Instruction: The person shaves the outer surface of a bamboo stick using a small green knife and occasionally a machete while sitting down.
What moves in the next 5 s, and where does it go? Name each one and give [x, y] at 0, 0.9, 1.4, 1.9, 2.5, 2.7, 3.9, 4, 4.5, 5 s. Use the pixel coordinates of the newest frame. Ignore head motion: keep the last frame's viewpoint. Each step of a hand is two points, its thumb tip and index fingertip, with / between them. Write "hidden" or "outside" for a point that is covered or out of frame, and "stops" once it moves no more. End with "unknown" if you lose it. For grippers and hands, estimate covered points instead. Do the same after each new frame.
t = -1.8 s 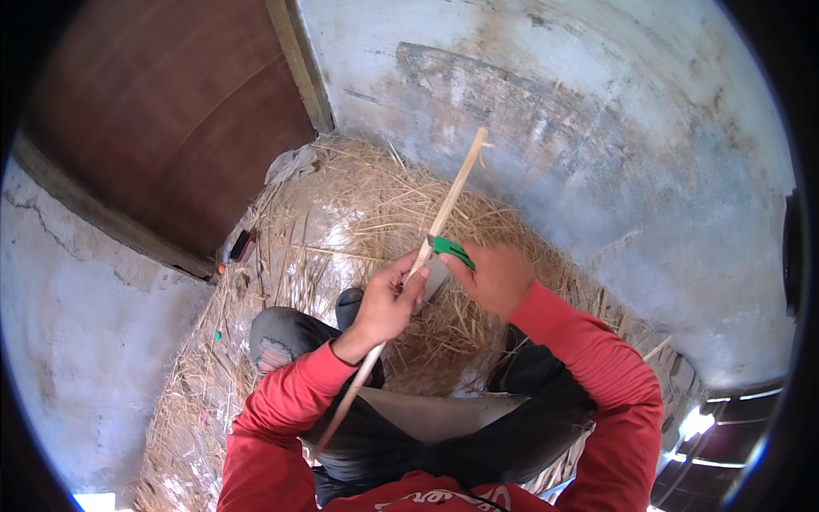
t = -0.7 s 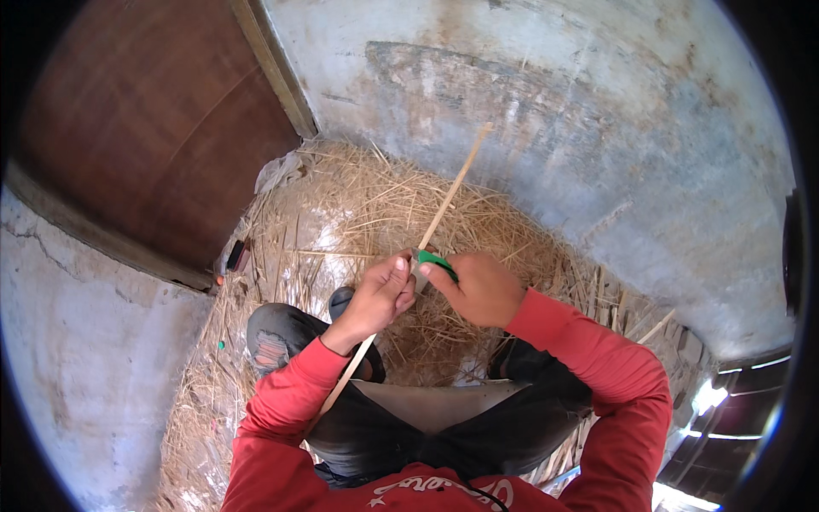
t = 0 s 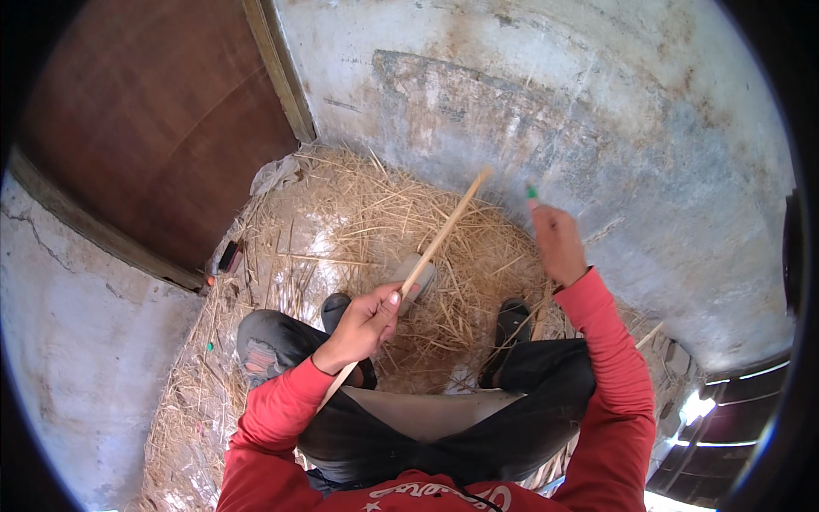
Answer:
long bamboo stick: [408, 284] [417, 287] [407, 281] [409, 287] [398, 301] [390, 328] [380, 281] [385, 265] [402, 250] [399, 265]
small green knife: [531, 193] [533, 193] [435, 270] [495, 200] [448, 242] [630, 171] [565, 177] [514, 207] [448, 236] [438, 221]
left hand: [397, 295]/[416, 288] [409, 307]/[418, 292] [410, 304]/[408, 280] [404, 312]/[405, 289] [392, 322]/[392, 300] [380, 347]/[385, 323] [377, 296]/[386, 269] [386, 276]/[396, 250] [405, 258]/[415, 236] [408, 276]/[416, 257]
right hand: [530, 205]/[529, 229] [529, 200]/[528, 228] [434, 273]/[455, 286] [485, 206]/[495, 225] [440, 265]/[459, 270] [593, 174]/[587, 196] [527, 180]/[529, 186] [485, 210]/[484, 211] [442, 245]/[456, 257] [453, 221]/[459, 230]

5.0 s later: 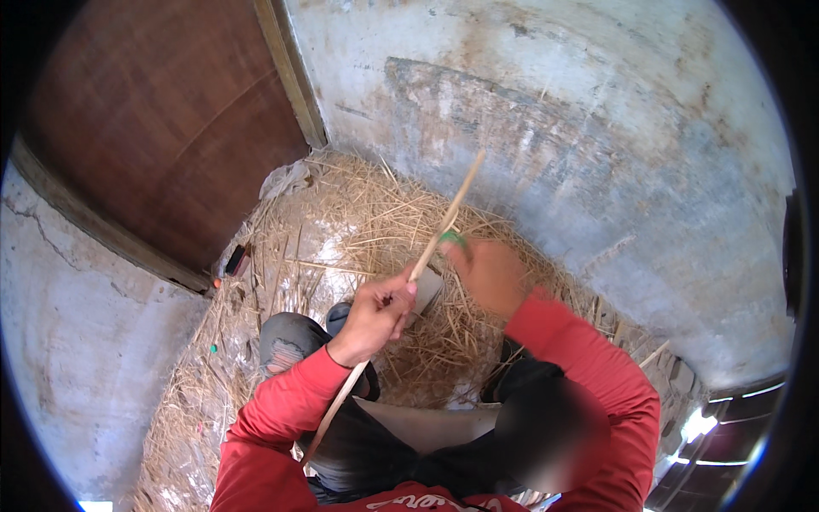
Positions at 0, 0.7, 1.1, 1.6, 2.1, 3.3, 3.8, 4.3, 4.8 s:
long bamboo stick: [409, 283] [411, 293] [414, 306] [409, 309] [410, 310] [395, 302] [408, 285] [407, 287] [401, 329]
small green knife: [452, 238] [439, 294] [517, 220] [457, 255] [462, 266] [561, 204] [453, 281] [432, 291] [612, 188]
left hand: [418, 295]/[428, 275] [415, 296]/[427, 273] [415, 320]/[424, 293] [421, 319]/[422, 296] [422, 321]/[423, 302] [394, 317]/[405, 302] [410, 292]/[426, 279] [410, 294]/[419, 304] [392, 342]/[402, 341]
right hand: [467, 240]/[472, 248] [432, 299]/[450, 303] [510, 232]/[512, 246] [463, 262]/[478, 279] [469, 269]/[485, 275] [563, 214]/[567, 240] [445, 290]/[465, 302] [425, 301]/[445, 304] [597, 189]/[592, 213]

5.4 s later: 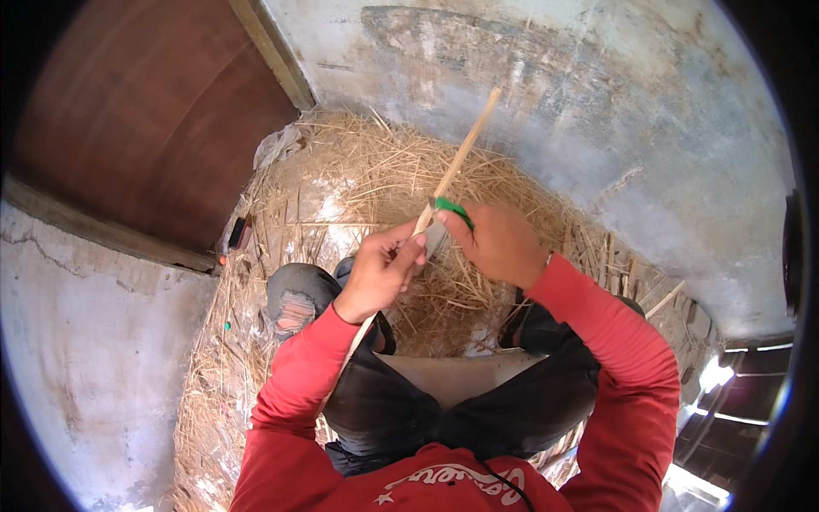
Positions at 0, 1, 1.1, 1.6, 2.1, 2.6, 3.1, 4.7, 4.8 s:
long bamboo stick: [418, 232] [383, 240] [384, 229] [396, 228] [401, 238] [370, 235] [398, 229] stops
small green knife: [452, 209] [564, 109] [502, 137] [427, 212] [445, 189] [575, 85] [425, 222] [425, 229] [428, 219]
left hand: [423, 237]/[438, 228] [382, 253]/[390, 233] [387, 236]/[391, 215] [407, 234]/[411, 219] [406, 248]/[417, 241] [365, 248]/[385, 237] [398, 236]/[418, 232] [395, 247]/[404, 262] [394, 246]/[400, 263]
right hand: [446, 221]/[462, 229] [560, 116]/[562, 142] [498, 146]/[510, 168] [423, 217]/[444, 223] [449, 201]/[463, 200] [571, 93]/[570, 130] [419, 232]/[439, 231] [413, 240]/[436, 242] [419, 227]/[439, 230]

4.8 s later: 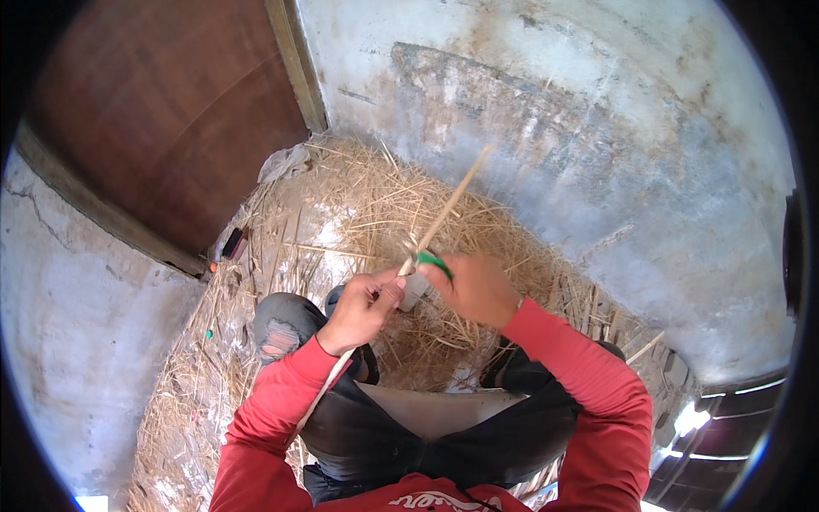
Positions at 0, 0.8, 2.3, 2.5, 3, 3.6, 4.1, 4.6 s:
long bamboo stick: [404, 270] [439, 323] [449, 387] [448, 387] [424, 398] [367, 427] [436, 407] [393, 431]
small green knife: [434, 261] [596, 277] [483, 389] [480, 383] [465, 388] [571, 372] [482, 400] [477, 390]
left hand: [401, 283]/[404, 299] [437, 344]/[439, 310] [448, 393]/[439, 388] [445, 394]/[439, 387] [418, 407]/[416, 397] [367, 436]/[365, 427] [435, 414]/[435, 402] [387, 443]/[387, 429]
right hand: [426, 268]/[442, 272] [572, 272]/[556, 267] [482, 399]/[488, 408] [476, 392]/[485, 403] [458, 396]/[473, 402] [564, 380]/[554, 390] [481, 409]/[487, 415] [472, 399]/[480, 406]

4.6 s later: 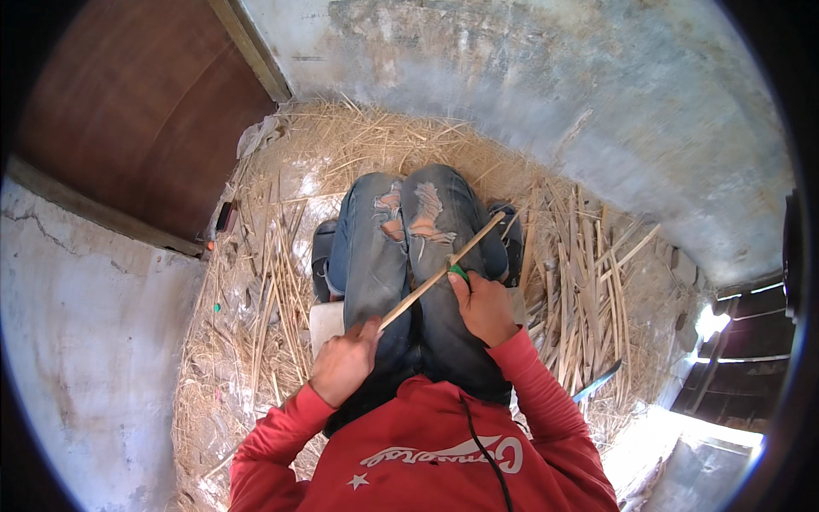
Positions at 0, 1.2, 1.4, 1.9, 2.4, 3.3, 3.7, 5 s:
long bamboo stick: [381, 325] [349, 235] [350, 188] [362, 101] [359, 112] [345, 134] [376, 129] [371, 160]
small green knife: [458, 271] [479, 154] [417, 86] [421, 71] [378, 107] [472, 49] [428, 71] [496, 43]
left hand: [377, 339]/[375, 324] [347, 251]/[367, 251] [353, 208]/[375, 206] [366, 94]/[382, 88] [355, 115]/[365, 105] [346, 136]/[360, 125] [375, 131]/[393, 127] [360, 163]/[377, 159]
right hand: [454, 279]/[467, 291] [437, 164]/[442, 161] [381, 111]/[392, 99] [404, 73]/[408, 90] [373, 111]/[386, 120] [466, 53]/[476, 74] [404, 80]/[413, 86] [482, 57]/[488, 63]

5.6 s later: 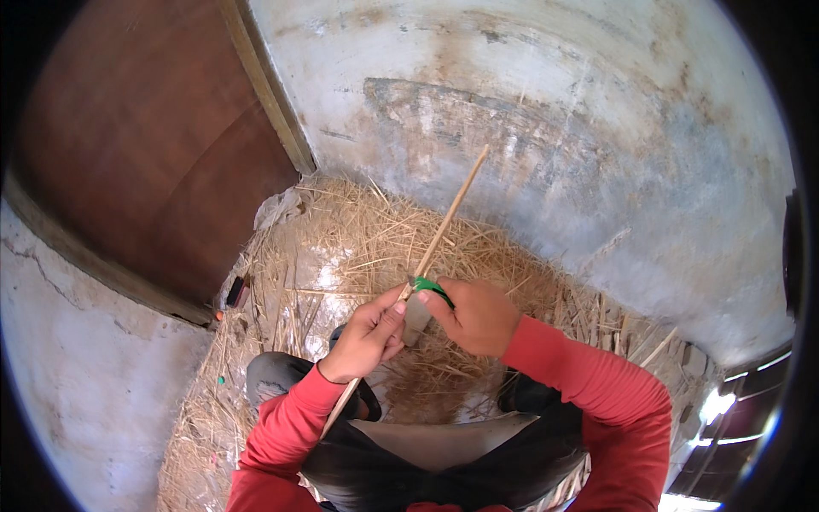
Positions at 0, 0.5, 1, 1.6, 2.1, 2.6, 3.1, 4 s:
long bamboo stick: [407, 292] [412, 305] [402, 314] [421, 345] [401, 294] [402, 337] [392, 308] [385, 322]
small green knife: [430, 287] [467, 233] [466, 257] [580, 185] [443, 285] [530, 182] [473, 235] [512, 199]
left hand: [401, 305]/[418, 289] [405, 322]/[423, 305] [404, 329]/[409, 308] [408, 359]/[410, 328] [400, 322]/[390, 291] [394, 358]/[391, 329] [390, 341]/[383, 310] [382, 345]/[380, 315]
right hand: [428, 295]/[443, 295] [465, 243]/[477, 254] [462, 267]/[474, 272] [566, 190]/[570, 207] [437, 290]/[446, 284] [520, 194]/[523, 205] [473, 245]/[482, 254] [482, 208]/[492, 198]

